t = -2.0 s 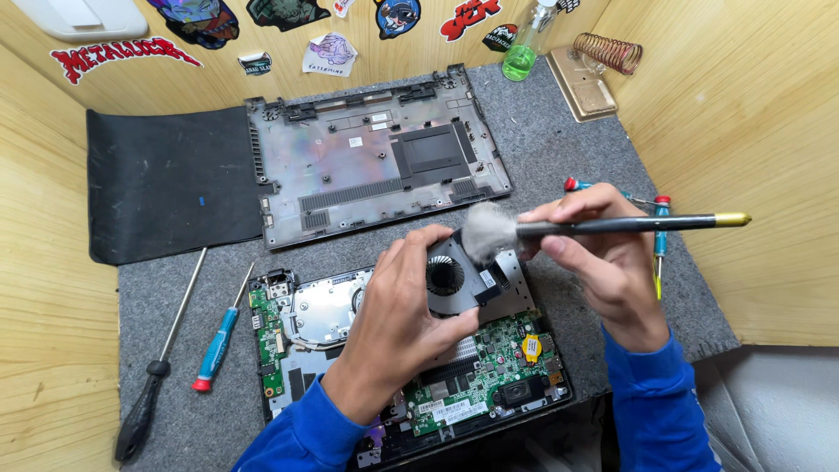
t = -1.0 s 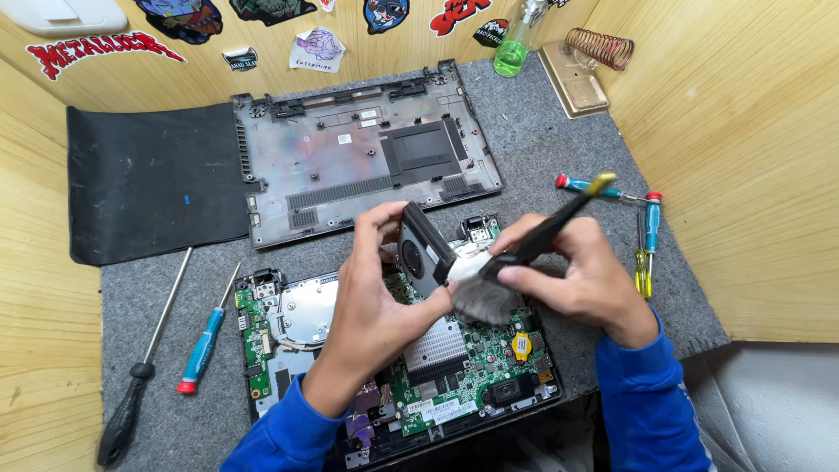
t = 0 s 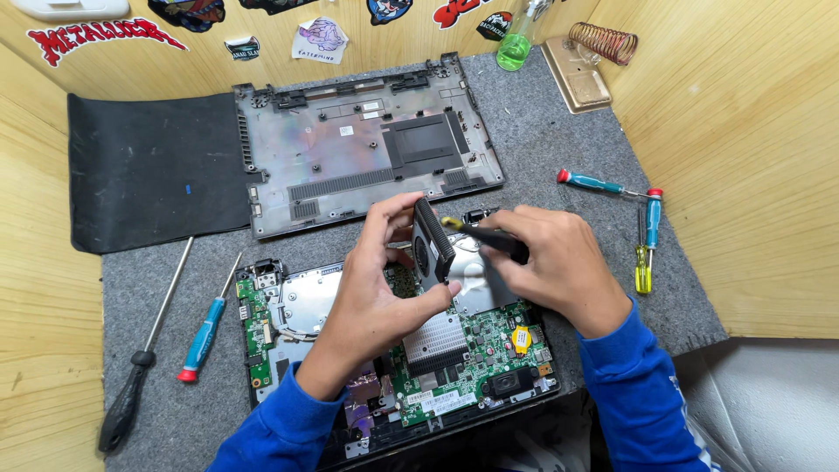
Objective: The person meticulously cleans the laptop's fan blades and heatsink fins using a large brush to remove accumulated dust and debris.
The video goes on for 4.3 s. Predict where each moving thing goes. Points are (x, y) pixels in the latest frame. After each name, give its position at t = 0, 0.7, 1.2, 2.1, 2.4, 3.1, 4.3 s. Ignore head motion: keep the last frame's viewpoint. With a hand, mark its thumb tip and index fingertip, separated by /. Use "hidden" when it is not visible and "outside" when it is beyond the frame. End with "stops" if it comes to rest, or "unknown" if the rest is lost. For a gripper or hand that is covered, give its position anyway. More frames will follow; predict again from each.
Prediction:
large black-handled brush: (498, 241) (555, 216) (555, 223) (580, 225) (575, 216) (516, 280) (527, 248)
laptop cooling fan with heatsink fins: (431, 245) (446, 260) (445, 259) (448, 263) (449, 261) (433, 246) (427, 236)
left hand: (454, 284)/(423, 198) (469, 307)/(445, 217) (468, 304)/(442, 217) (475, 309)/(446, 226) (474, 310)/(447, 224) (458, 289)/(426, 210) (455, 278)/(422, 202)
right hand: (491, 253)/(485, 232) (539, 213)/(498, 226) (515, 206)/(510, 227) (534, 209)/(544, 234) (529, 183)/(530, 188) (469, 307)/(471, 299) (504, 251)/(496, 238)

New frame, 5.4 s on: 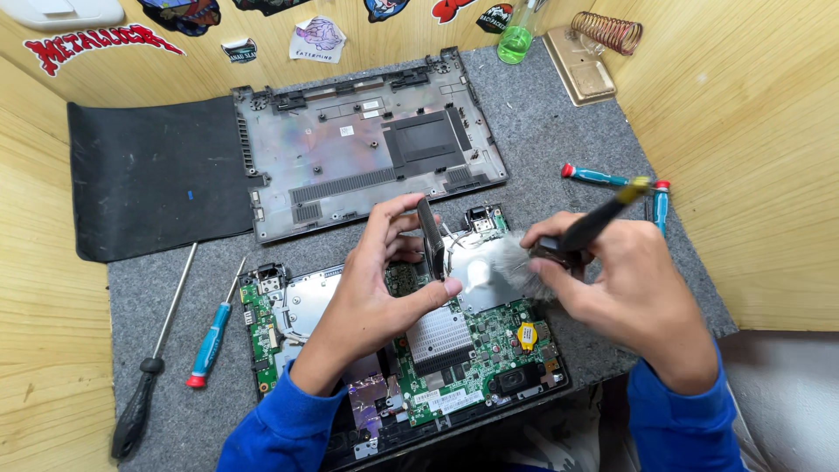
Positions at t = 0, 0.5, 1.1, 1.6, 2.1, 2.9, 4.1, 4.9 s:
large black-handled brush: (574, 239) (545, 313) (556, 231) (553, 193) (530, 213) (546, 192) (506, 181) (548, 225)
laptop cooling fan with heatsink fins: (431, 241) (437, 244) (439, 246) (441, 250) stops
left hand: (458, 283)/(425, 199) (464, 287)/(431, 202) (464, 290)/(432, 203) (469, 293)/(438, 204) stops
right hand: (535, 266)/(527, 244) (511, 341)/(500, 323) (526, 236)/(520, 220) (515, 200)/(517, 182) (511, 237)/(508, 221) (511, 201)/(506, 198) (500, 181)/(478, 169) (510, 228)/(480, 234)

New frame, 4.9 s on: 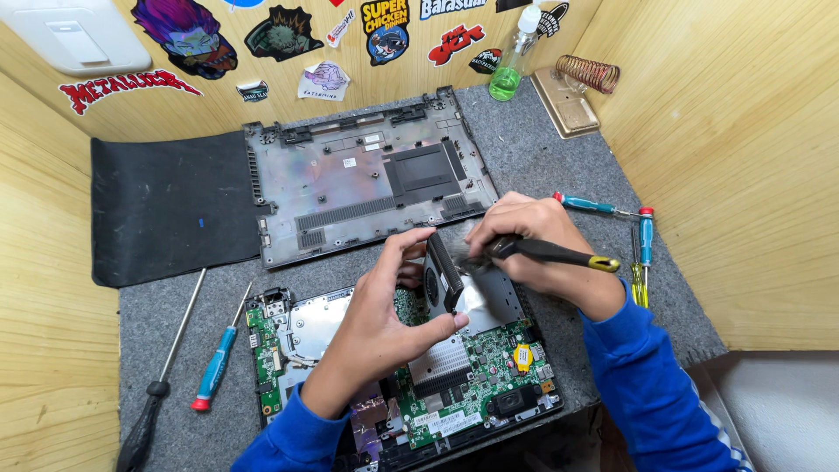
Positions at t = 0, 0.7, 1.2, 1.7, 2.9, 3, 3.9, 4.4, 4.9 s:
large black-handled brush: (537, 249) (537, 233) (506, 231) (517, 224) (503, 229) (510, 238) (574, 228) (565, 223) (537, 196)
left hand: (466, 318)/(436, 235) (452, 321)/(449, 238) (452, 320)/(448, 238) (451, 320)/(446, 236) (457, 302)/(425, 228) (452, 303)/(429, 227) (468, 315)/(441, 234) (461, 321)/(439, 243) (456, 319)/(434, 238)
right hand: (503, 253)/(474, 258) (507, 243)/(489, 250) (501, 240)/(485, 238) (523, 234)/(502, 226) (464, 254)/(463, 236) (490, 221)/(489, 215) (507, 262)/(511, 238) (483, 252)/(489, 244) (479, 215)/(493, 200)

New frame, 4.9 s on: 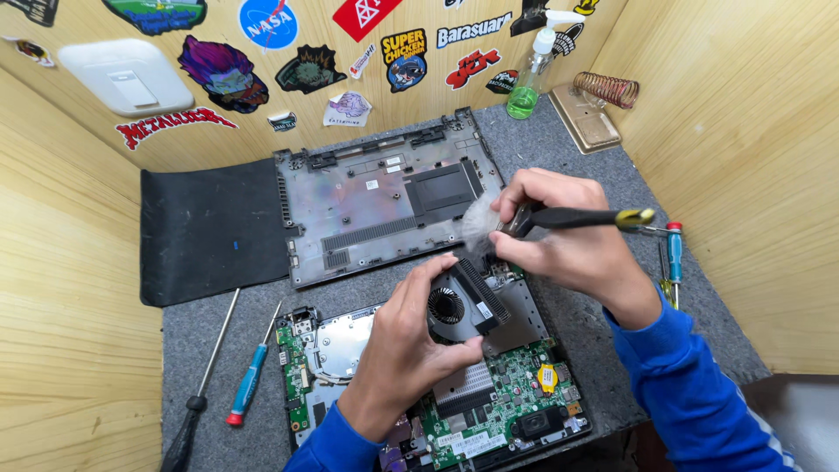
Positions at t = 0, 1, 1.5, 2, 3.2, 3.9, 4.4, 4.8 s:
large black-handled brush: (553, 219) (571, 182) (571, 204) stops
laptop cooling fan with heatsink fins: (461, 303) (481, 318) (498, 348) (475, 310) (482, 303) (501, 302) (486, 308) (482, 304)
left hand: (476, 341)/(452, 261) (481, 367)/(488, 276) (489, 381)/(505, 305) (473, 343)/(478, 272) (460, 310)/(452, 266) (471, 320)/(469, 272) (498, 348)/(472, 269) (503, 343)/(462, 272)
right hand: (496, 238)/(510, 223) (552, 224)/(568, 199) (558, 235)/(578, 206) (554, 227)/(563, 189) (510, 293)/(497, 287) (530, 292)/(517, 283) (502, 319)/(493, 285) (493, 343)/(488, 313)

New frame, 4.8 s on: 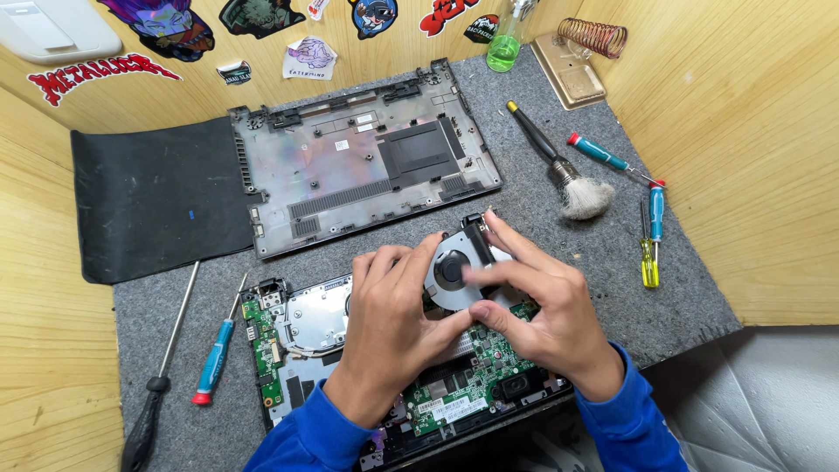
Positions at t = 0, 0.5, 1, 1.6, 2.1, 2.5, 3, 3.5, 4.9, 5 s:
large black-handled brush: (558, 161) (558, 161) (558, 161) (558, 161) (558, 161) (558, 161) (558, 161) (558, 161) (610, 196) (583, 191)
right hand: (472, 308)/(467, 278) (477, 310)/(461, 251) (491, 287)/(511, 294) (501, 309)/(518, 323) (503, 315)/(511, 326) (487, 318)/(474, 310) (486, 307)/(492, 311) (553, 217)/(554, 222) (526, 198)/(562, 180) (551, 216)/(565, 180)

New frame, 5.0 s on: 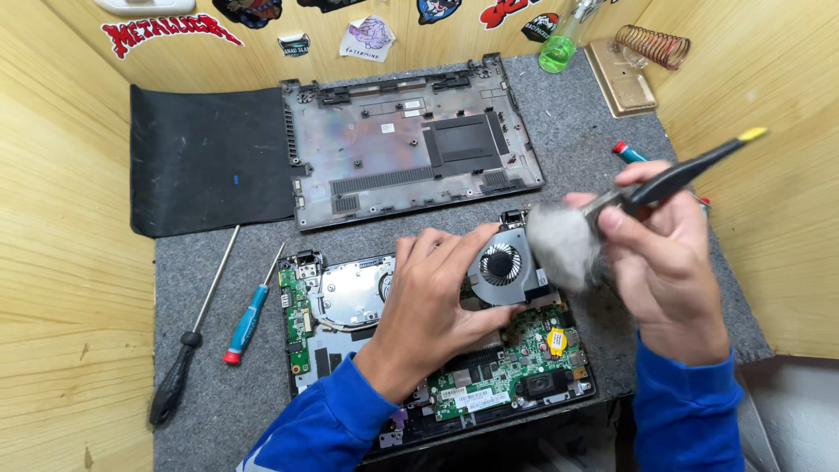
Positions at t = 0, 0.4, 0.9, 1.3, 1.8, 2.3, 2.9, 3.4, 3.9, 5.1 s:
large black-handled brush: (642, 194) (608, 237) (629, 270) (648, 264) (590, 332) (599, 281) (581, 295) (559, 352) (710, 176) (719, 259)
laptop cooling fan with heatsink fins: (507, 265) (511, 253) (494, 270) (496, 265) (495, 252) (485, 252) (489, 254) (502, 251) (493, 258) (535, 292)
left hand: (517, 311)/(495, 227) (491, 312)/(505, 222) (521, 304)/(495, 219) (520, 307)/(506, 222) (516, 308)/(503, 221) (508, 292)/(498, 211) (481, 295)/(502, 217) (498, 320)/(508, 232) (505, 273)/(490, 270) (491, 286)/(531, 284)
right hand: (607, 216)/(624, 182) (574, 267)/(590, 229) (564, 241)/(585, 227) (561, 247)/(588, 226) (508, 309)/(512, 307) (532, 266)/(542, 241) (516, 297)/(520, 279) (501, 339)/(479, 322) (607, 191)/(611, 166) (625, 234)/(666, 230)

